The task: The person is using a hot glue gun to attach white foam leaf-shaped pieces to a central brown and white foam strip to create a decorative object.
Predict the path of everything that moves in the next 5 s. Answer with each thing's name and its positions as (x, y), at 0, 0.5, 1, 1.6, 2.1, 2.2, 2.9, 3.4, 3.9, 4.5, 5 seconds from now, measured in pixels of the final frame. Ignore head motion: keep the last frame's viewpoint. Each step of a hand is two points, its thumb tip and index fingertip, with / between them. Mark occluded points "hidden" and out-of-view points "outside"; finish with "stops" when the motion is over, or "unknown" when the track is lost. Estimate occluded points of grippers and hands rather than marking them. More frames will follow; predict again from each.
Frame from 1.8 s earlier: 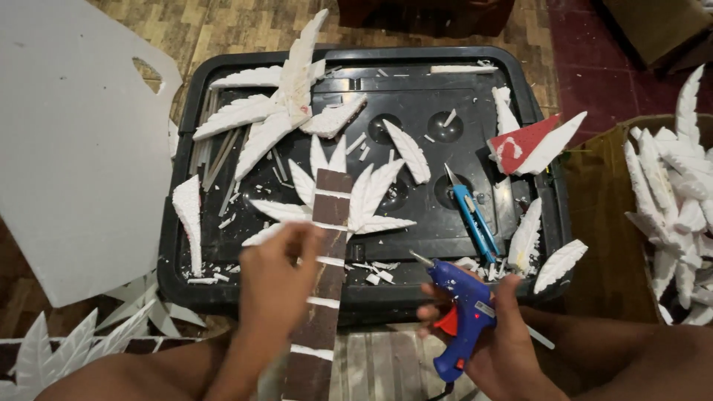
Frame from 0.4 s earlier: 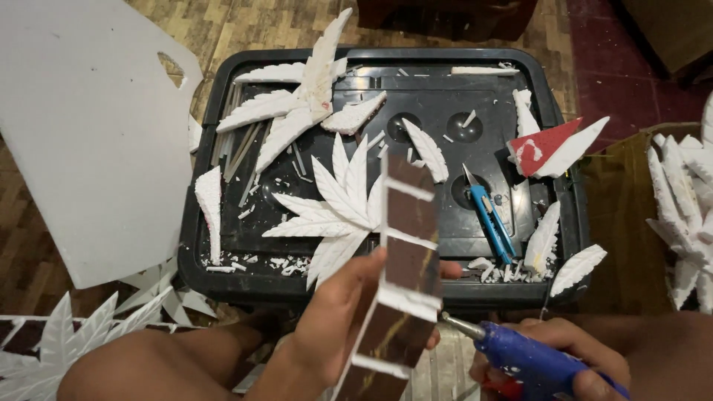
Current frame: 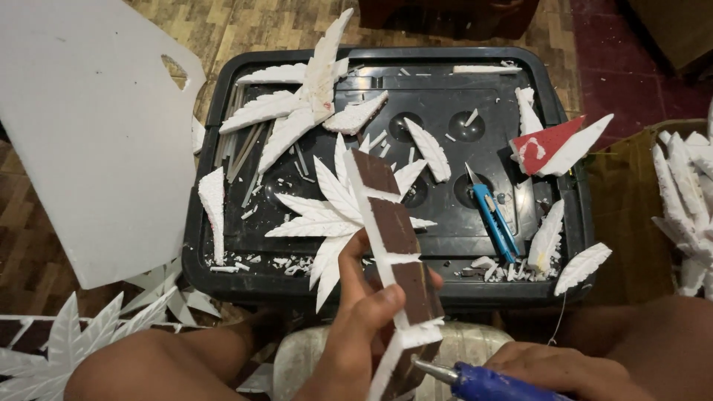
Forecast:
brown and white foam strip: (410, 312) (408, 312) (412, 311) (410, 308) (409, 308) (405, 308) (403, 312) (393, 311) stops
blue hot glue gun: (496, 387) (501, 384) (500, 383) (487, 385) (476, 388) (473, 389) (479, 392) (485, 390) (473, 390) (466, 388) (474, 389)
left hand: (395, 291)/(383, 224) (390, 306)/(383, 228) (395, 310)/(384, 228) (387, 309)/(387, 230) (385, 306)/(384, 233) (383, 305)/(380, 232) (375, 301)/(375, 232) (363, 294)/(362, 235) (366, 306)/(357, 236) (362, 318)/(356, 244) (360, 300)/(360, 236)

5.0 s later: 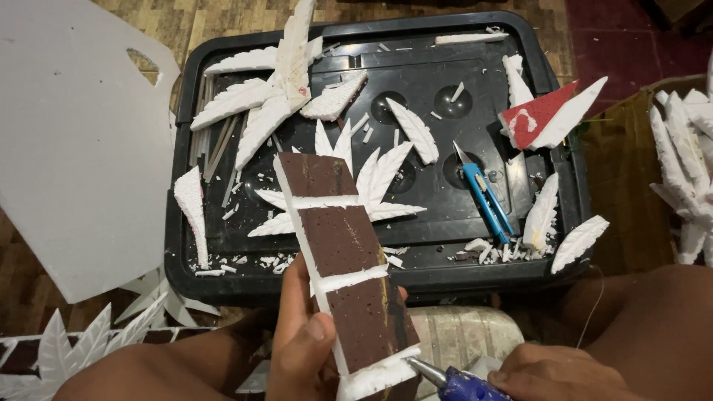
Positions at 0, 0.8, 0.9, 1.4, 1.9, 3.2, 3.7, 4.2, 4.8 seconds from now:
brown and white foam strip: (365, 321) (365, 321) (366, 319) (335, 289) (343, 277) (425, 281) (459, 278) (478, 276) (474, 272)
blue hot glue gun: (463, 387) (506, 382) (547, 360) (477, 255) (468, 252) (459, 233) stops
left hand: (327, 314)/(333, 239) (325, 306)/(342, 232) (325, 301)/(343, 231) (288, 258)/(311, 198) (302, 245)/(325, 191) (404, 317)/(420, 253) (435, 359)/(443, 275) (434, 355)/(458, 279) (446, 340)/(459, 285)
right hand: outside/(497, 382) outside/(522, 366) (599, 368)/(521, 341) (483, 267)/(466, 255) (483, 268)/(468, 267) (467, 255)/(445, 201) (490, 272)/(479, 222) (495, 273)/(497, 229) (499, 275)/(499, 225)

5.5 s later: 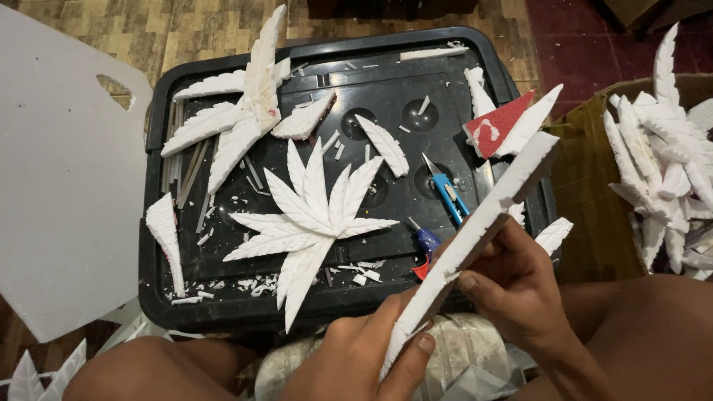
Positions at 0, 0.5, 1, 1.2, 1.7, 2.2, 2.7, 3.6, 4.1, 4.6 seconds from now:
brown and white foam strip: (443, 284) (450, 294) (450, 289) (447, 292) (444, 295) (444, 298) (438, 302) (447, 300) stops
left hand: (417, 348)/(425, 296) (430, 354)/(455, 345) (432, 345)/(438, 364) (428, 350)/(436, 360) (430, 352)/(439, 347) (427, 352)/(436, 348) (424, 358)/(433, 349) (430, 344)/(412, 293) (431, 331)/(410, 326) (433, 332)/(413, 326)
right hand: (463, 285)/(462, 234) (473, 317)/(462, 280) (459, 310)/(445, 281) (458, 313)/(443, 279) (454, 316)/(438, 267) (452, 319)/(437, 281) (451, 327)/(432, 277) (465, 258)/(435, 223) (458, 258)/(436, 226) (457, 258)/(437, 229)

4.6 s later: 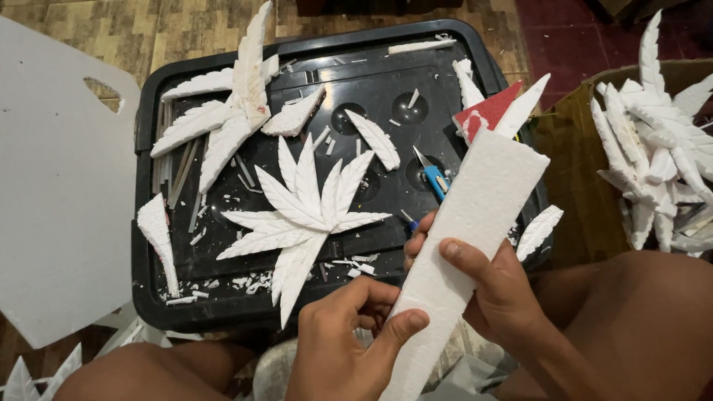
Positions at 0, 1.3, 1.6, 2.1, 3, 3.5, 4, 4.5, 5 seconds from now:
brown and white foam strip: (439, 290) (453, 290) (451, 289) (449, 289) (420, 274) (423, 277) (431, 281) (435, 283) (414, 273)
left hand: (425, 322)/(405, 317) (432, 327)/(410, 317) (431, 325)/(412, 320) (432, 326)/(408, 314) (439, 322)/(393, 277) (442, 332)/(405, 298) (448, 342)/(412, 297) (449, 345)/(414, 297) (434, 332)/(394, 273)
right hand: (447, 249)/(427, 221) (464, 255)/(440, 225) (461, 256)/(439, 224) (473, 250)/(432, 223) (455, 241)/(422, 198) (475, 249)/(429, 195) (482, 261)/(433, 195) (484, 264)/(438, 194) (460, 315)/(424, 235)

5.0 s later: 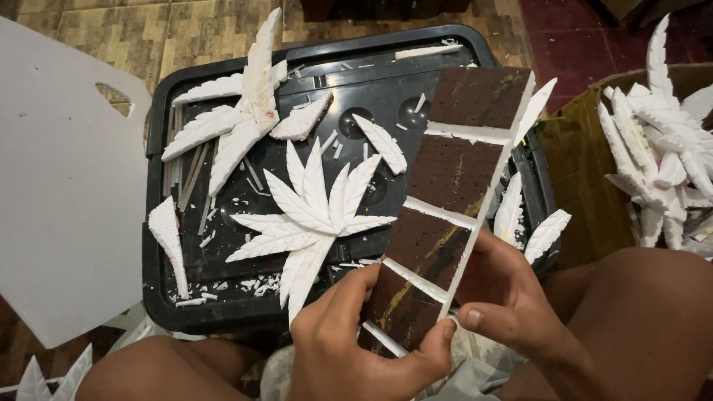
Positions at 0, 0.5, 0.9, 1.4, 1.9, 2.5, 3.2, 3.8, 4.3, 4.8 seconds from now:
brown and white foam strip: (419, 274) (416, 277) (414, 275) (412, 273) (410, 272) (387, 267) (429, 273) (441, 264) (415, 267) (424, 274)
left hand: (438, 333)/(399, 274) (436, 331)/(397, 274) (437, 329)/(394, 276) (434, 324)/(390, 276) (435, 320)/(386, 275) (411, 312)/(369, 273) (424, 290)/(396, 286) (74, 224)/(89, 264) (404, 287)/(394, 269) (412, 292)/(404, 281)
right hand: (465, 316)/(429, 237) (472, 310)/(427, 237) (494, 293)/(436, 206) (462, 299)/(442, 235) (471, 284)/(440, 247) (528, 202)/(519, 226) (453, 281)/(436, 270) (468, 278)/(452, 266) (435, 290)/(416, 260) (465, 249)/(449, 245)

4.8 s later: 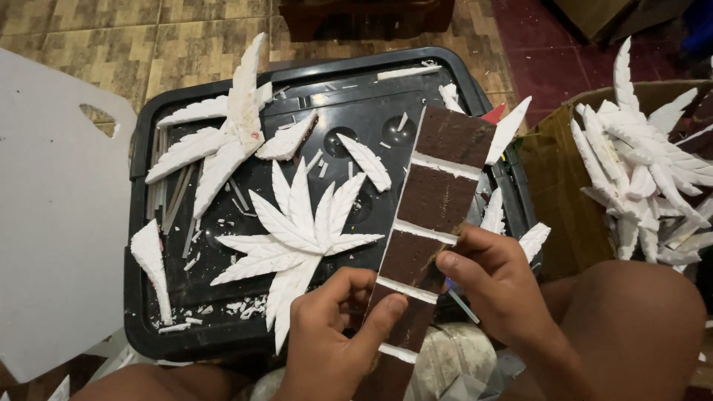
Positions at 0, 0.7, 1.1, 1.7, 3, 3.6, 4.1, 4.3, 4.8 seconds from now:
brown and white foam strip: (408, 290) (410, 289) (409, 289) (410, 294) (435, 289) (434, 289) (429, 282) stops
left hand: (396, 308)/(388, 297) (399, 308)/(390, 297) (395, 306)/(388, 293) (401, 309)/(390, 299) (413, 317)/(418, 302) (412, 315)/(419, 306) (406, 306)/(416, 307) (403, 307)/(412, 309) (399, 307)/(408, 306)
right hand: (448, 264)/(432, 260) (453, 254)/(435, 244) (447, 264)/(438, 250) (444, 273)/(432, 250) (438, 274)/(428, 244) (432, 276)/(423, 250) (440, 255)/(423, 232) (455, 239)/(439, 230) (458, 237)/(445, 229)

